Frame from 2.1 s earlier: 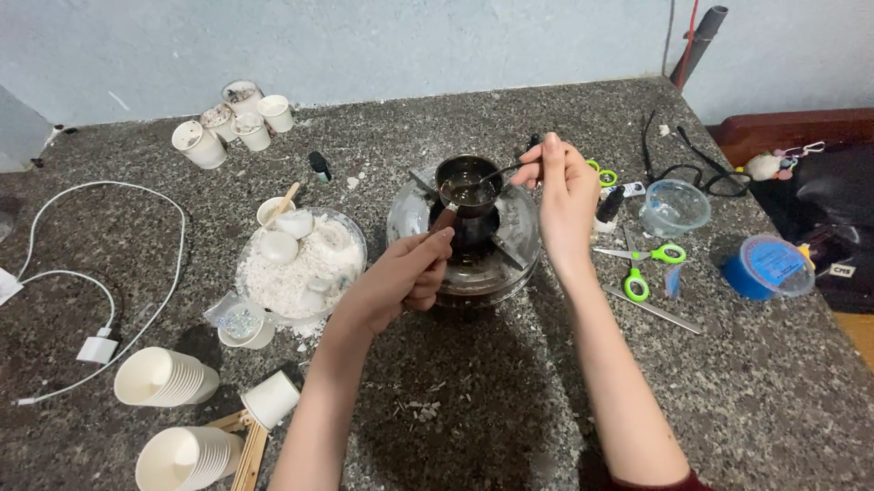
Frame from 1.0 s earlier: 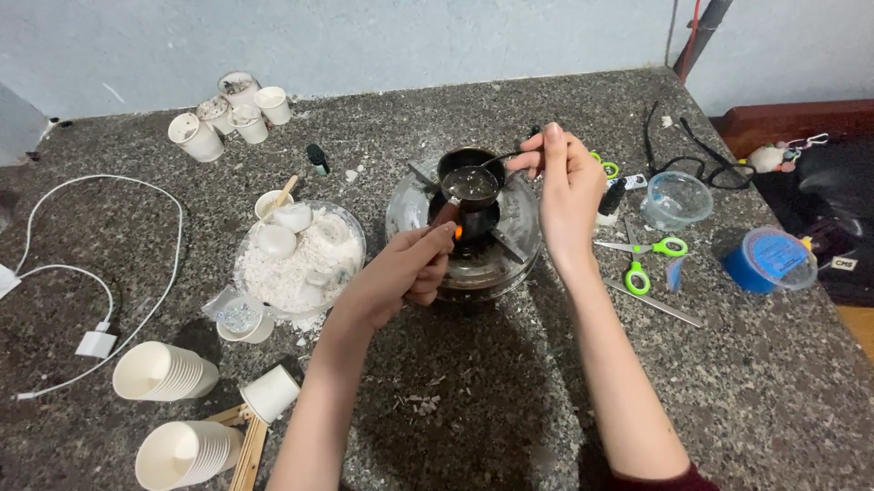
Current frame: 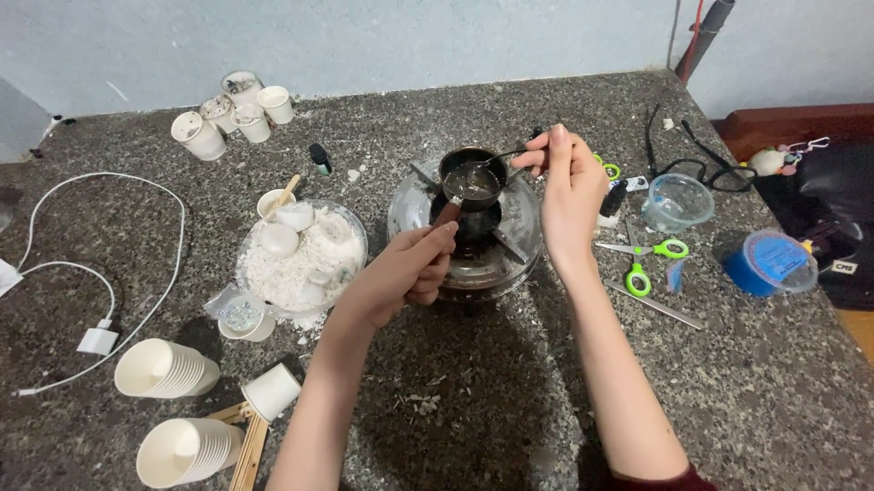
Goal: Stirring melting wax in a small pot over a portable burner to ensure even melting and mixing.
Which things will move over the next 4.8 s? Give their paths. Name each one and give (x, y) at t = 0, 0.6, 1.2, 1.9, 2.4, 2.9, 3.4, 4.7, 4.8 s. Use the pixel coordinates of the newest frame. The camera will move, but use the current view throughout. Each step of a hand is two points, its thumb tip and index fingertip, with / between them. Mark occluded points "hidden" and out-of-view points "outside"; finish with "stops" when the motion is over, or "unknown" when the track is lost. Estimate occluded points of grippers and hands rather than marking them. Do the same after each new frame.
metal spoon: (505, 155) (515, 165) (504, 167) (497, 159) (497, 154) (480, 163) (488, 158) (637, 172) (692, 198)
left hand: (452, 222)/(440, 259) (449, 218)/(434, 258) (452, 223)/(440, 259) (444, 221)/(433, 256) (446, 221)/(432, 256) (449, 221)/(438, 257) (446, 219)/(430, 257) (446, 225)/(428, 265) (440, 231)/(422, 264)
right hand: (565, 126)/(529, 149) (560, 122)/(529, 159) (540, 132)/(515, 157) (548, 129)/(516, 153) (550, 129)/(516, 152) (513, 142)/(488, 165) (545, 134)/(507, 152) (719, 170)/(682, 169) (778, 203)/(735, 202)

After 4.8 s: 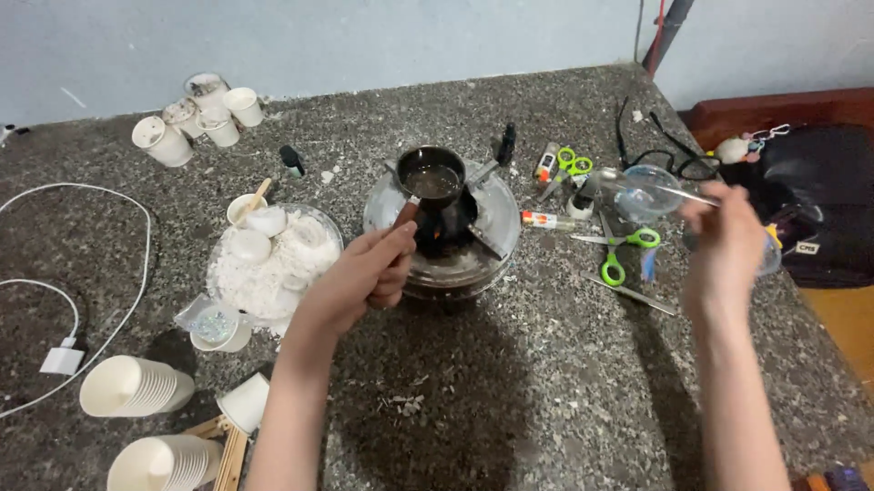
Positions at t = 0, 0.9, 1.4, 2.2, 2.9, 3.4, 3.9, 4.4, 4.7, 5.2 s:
metal spoon: (658, 188) (632, 133) (470, 159) (466, 170) (461, 158) (458, 162) (482, 173) (474, 170) (476, 176) (466, 168)
right hand: (737, 190)/(698, 191) (708, 120)/(666, 119) (489, 138)/(467, 153) (499, 142)/(467, 162) (518, 127)/(482, 145) (489, 141)/(460, 152) (521, 127)/(491, 161) (499, 135)/(479, 165) (504, 137)/(481, 167) (505, 141)/(480, 159)

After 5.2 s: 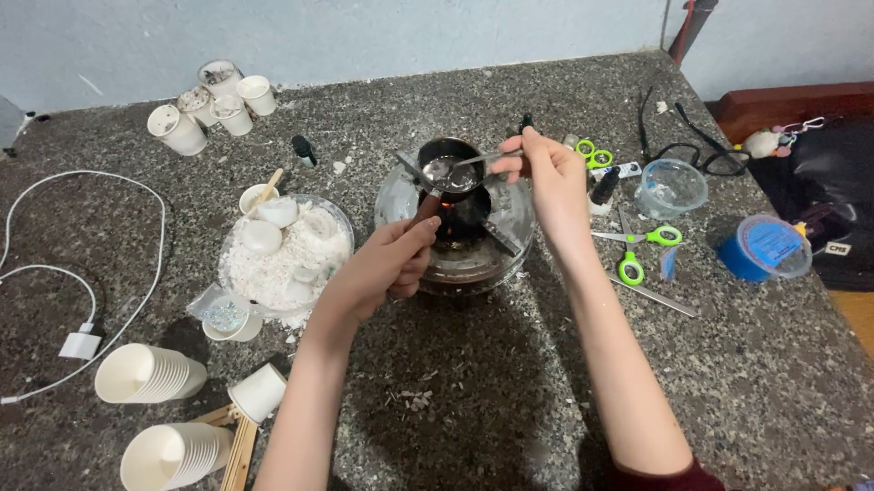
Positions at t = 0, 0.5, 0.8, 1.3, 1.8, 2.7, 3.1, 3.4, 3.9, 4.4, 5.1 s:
metal spoon: (483, 158) (501, 141) (493, 147) (481, 161) (497, 150) (490, 163) (485, 151) (501, 141) (493, 156) (463, 163) (489, 151)
right hand: (525, 129)/(498, 149) (548, 113)/(518, 133) (538, 121)/(508, 141) (509, 131)/(482, 156) (551, 112)/(518, 147) (527, 121)/(500, 154) (537, 118)/(510, 144) (553, 106)/(520, 136) (503, 132)/(492, 148) (481, 154)/(456, 166) (529, 126)/(500, 147)

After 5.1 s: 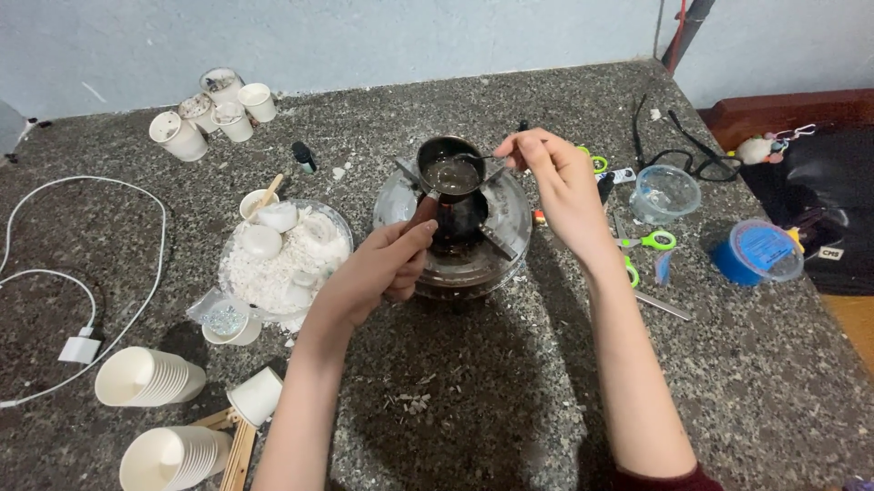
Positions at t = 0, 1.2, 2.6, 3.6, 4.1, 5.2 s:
metal spoon: (486, 157) (481, 173) (471, 177) (484, 182) (490, 172) (470, 172)
right hand: (525, 133)/(497, 153) (499, 152)/(474, 173) (487, 155)/(471, 177) (501, 148)/(486, 177) (513, 142)/(497, 164) (493, 146)/(480, 162)

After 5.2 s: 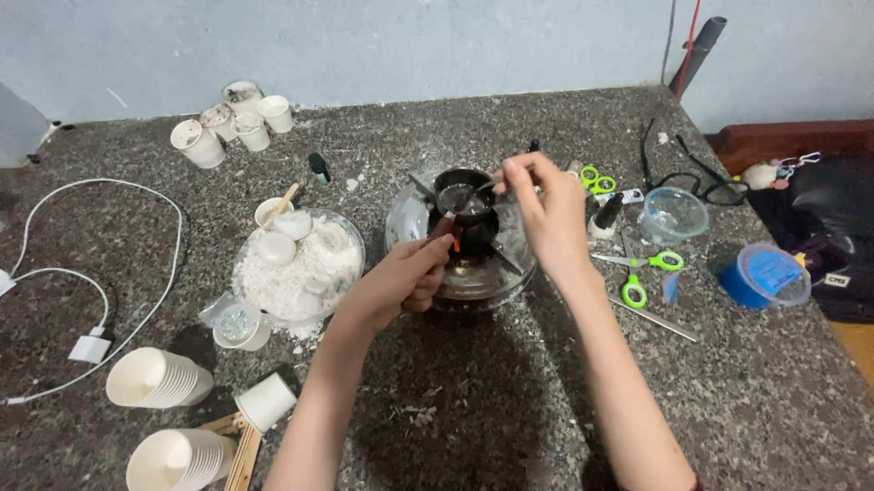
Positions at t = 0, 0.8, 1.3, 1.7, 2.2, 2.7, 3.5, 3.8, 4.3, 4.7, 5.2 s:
metal spoon: (485, 187) (505, 187) (476, 189) (482, 204) (500, 190) (490, 195) (497, 186) (490, 185) (505, 188) (495, 180) (502, 195)
right hand: (508, 162)/(495, 178) (517, 157)/(509, 180) (491, 168)/(477, 182) (502, 172)/(482, 203) (530, 156)/(503, 182) (516, 161)/(491, 188) (520, 150)/(501, 179) (524, 153)/(498, 178) (530, 150)/(512, 181) (515, 157)/(500, 175) (532, 161)/(503, 187)

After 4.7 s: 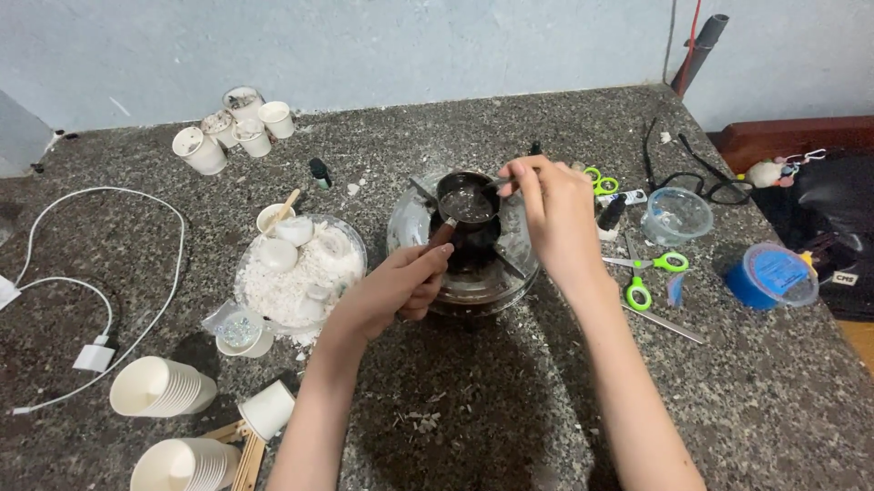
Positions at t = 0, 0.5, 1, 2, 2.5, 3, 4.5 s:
right hand: (515, 160)/(501, 178) (532, 164)/(503, 190) (543, 152)/(513, 173) (554, 147)/(521, 164) (540, 159)/(511, 170) (538, 161)/(511, 179) (545, 157)/(516, 179)

